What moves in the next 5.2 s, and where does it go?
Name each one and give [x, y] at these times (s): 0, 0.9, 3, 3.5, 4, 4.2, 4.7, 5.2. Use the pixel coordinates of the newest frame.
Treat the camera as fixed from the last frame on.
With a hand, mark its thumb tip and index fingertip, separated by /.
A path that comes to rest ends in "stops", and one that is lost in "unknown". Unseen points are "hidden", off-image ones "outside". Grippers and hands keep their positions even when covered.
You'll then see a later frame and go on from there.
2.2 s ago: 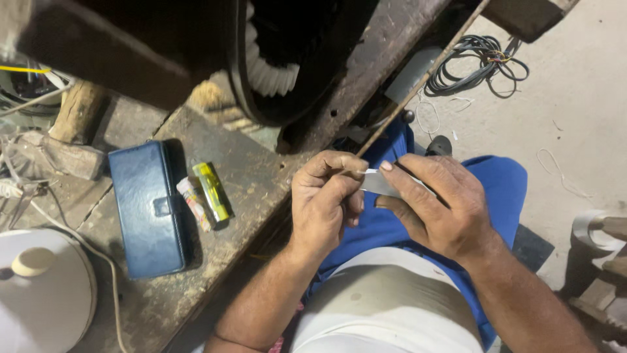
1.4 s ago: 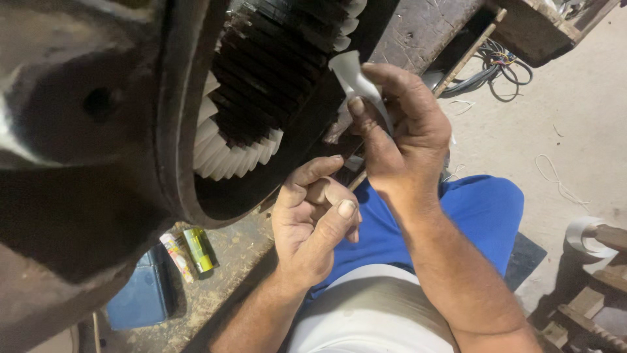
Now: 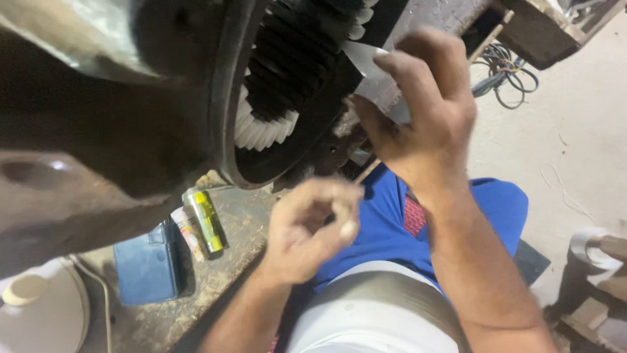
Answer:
white insulation paper strip: [366, 59] [347, 51] [342, 46] [342, 46] [342, 46] [342, 46] [342, 46] hidden
white insulation paper strip: hidden hidden hidden hidden outside outside [413, 162] [400, 260]
left hand: [350, 229]/[353, 203] [12, 25]/[35, 27] [224, 279]/[223, 258] [411, 284]/[395, 276] [416, 286]/[399, 276] [418, 275]/[401, 267] [373, 179]/[389, 162] [403, 221]/[412, 200]
right hand: [363, 87]/[377, 69] [350, 56]/[363, 55] unknown

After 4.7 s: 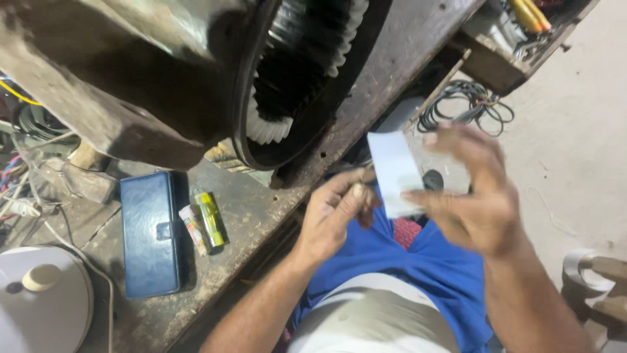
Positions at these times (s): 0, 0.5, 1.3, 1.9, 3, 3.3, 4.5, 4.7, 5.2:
white insulation paper strip: [396, 175] [387, 263] [381, 311] [379, 317] [368, 261] [374, 300] [382, 313] [387, 299] [385, 282]
left hand: [361, 191]/[376, 177] [389, 226]/[396, 207] [370, 275]/[384, 262] [376, 285]/[381, 269] [368, 266]/[359, 256] [365, 262]/[371, 257] [388, 289]/[379, 285] [384, 275]/[373, 276] [368, 311]/[377, 305]
right hand: [413, 207]/[411, 193] [412, 248]/[418, 206] [398, 274]/[405, 259] [396, 283]/[402, 268] [428, 246]/[417, 246] [421, 251]/[417, 244] [394, 280]/[400, 277] [395, 261]/[402, 266] [455, 227]/[438, 217]

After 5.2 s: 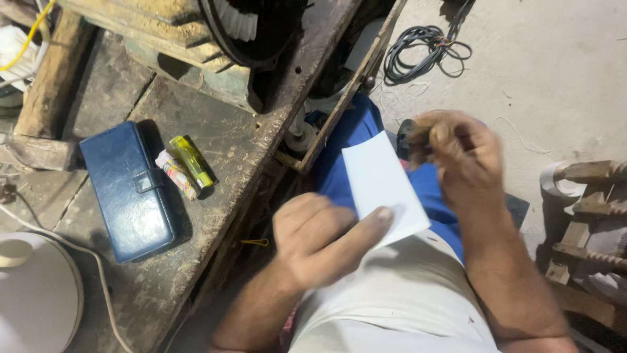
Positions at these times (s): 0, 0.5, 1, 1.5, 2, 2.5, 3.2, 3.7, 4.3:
white insulation paper strip: [384, 190] [387, 202] [387, 230] [386, 228] [385, 222] [387, 222] [397, 190] [386, 209] [369, 200]
left hand: [373, 225]/[381, 211] [379, 184]/[375, 150] [367, 197]/[382, 188] [374, 195]/[381, 184] [380, 194]/[383, 174] [382, 192]/[385, 177] [393, 194]/[388, 188] [368, 188]/[364, 182] [383, 218]/[372, 190]
right hand: [440, 132]/[421, 132] [398, 178]/[402, 147] [407, 205]/[400, 180] [397, 194]/[399, 181] [394, 190]/[398, 179] [395, 184]/[397, 176] [405, 180]/[412, 177] [433, 148]/[427, 145] [392, 191]/[392, 181]

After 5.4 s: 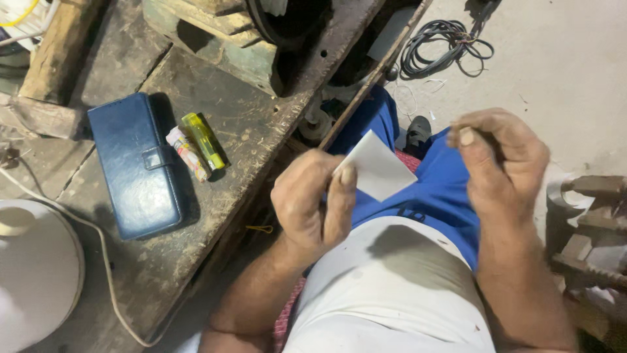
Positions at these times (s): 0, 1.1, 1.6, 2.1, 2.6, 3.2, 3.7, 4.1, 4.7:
white insulation paper strip: [378, 168] [354, 143] outside outside outside outside outside outside outside
left hand: [355, 168]/[356, 167] [329, 140]/[340, 127] [329, 122]/[323, 106] [328, 118]/[318, 91] [327, 122]/[320, 99] outside outside outside outside
right hand: [459, 129]/[459, 122] [359, 168]/[361, 132] [349, 7]/outside outside outside [340, 13]/[353, 2] outside [319, 0]/outside outside

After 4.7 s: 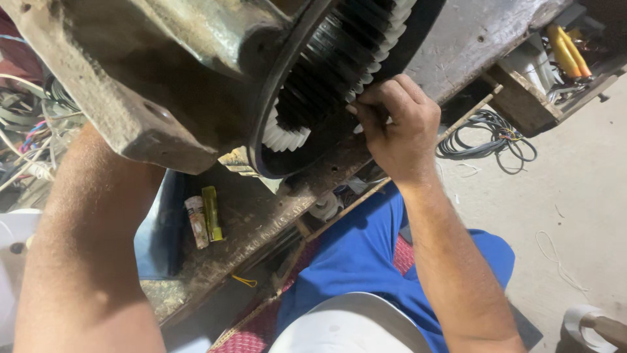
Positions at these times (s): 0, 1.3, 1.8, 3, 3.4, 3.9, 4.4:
white insulation paper strip: hidden hidden [413, 78] [399, 265] [396, 289] [399, 289] [403, 289]
left hand: [153, 3]/[168, 14] [300, 319]/[311, 283] [381, 215]/[385, 224] [400, 234]/[411, 216] [388, 251]/[405, 242] [397, 257]/[404, 242] [401, 259]/[404, 245]

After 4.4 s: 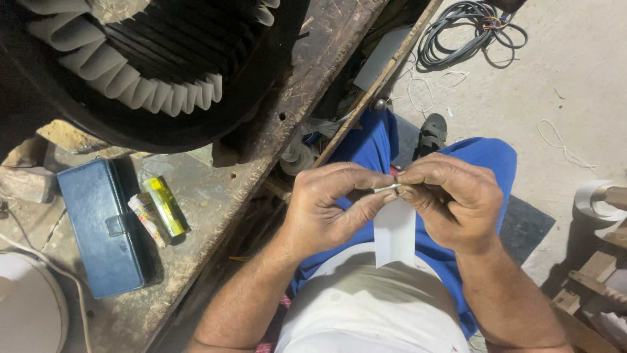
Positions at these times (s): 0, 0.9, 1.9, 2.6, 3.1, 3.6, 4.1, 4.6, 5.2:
white insulation paper strip: [395, 227] [380, 181] [371, 217] [387, 158] [394, 166] [381, 214] [385, 219] [384, 223] [372, 211]
left hand: [386, 197]/[386, 182] [378, 175]/[372, 176] [380, 209]/[375, 192] [382, 171]/[374, 169] [371, 199]/[387, 181] [367, 182]/[381, 166] [380, 194]/[382, 171] [381, 191]/[381, 180] [379, 189]/[374, 186]
right hand: [399, 186]/[406, 177] [397, 171]/[397, 167] [385, 194]/[381, 183] [414, 147]/[419, 149] [409, 150]/[419, 130] [400, 180]/[392, 162] [396, 184]/[400, 171] [390, 184]/[395, 175] [384, 181]/[393, 176]

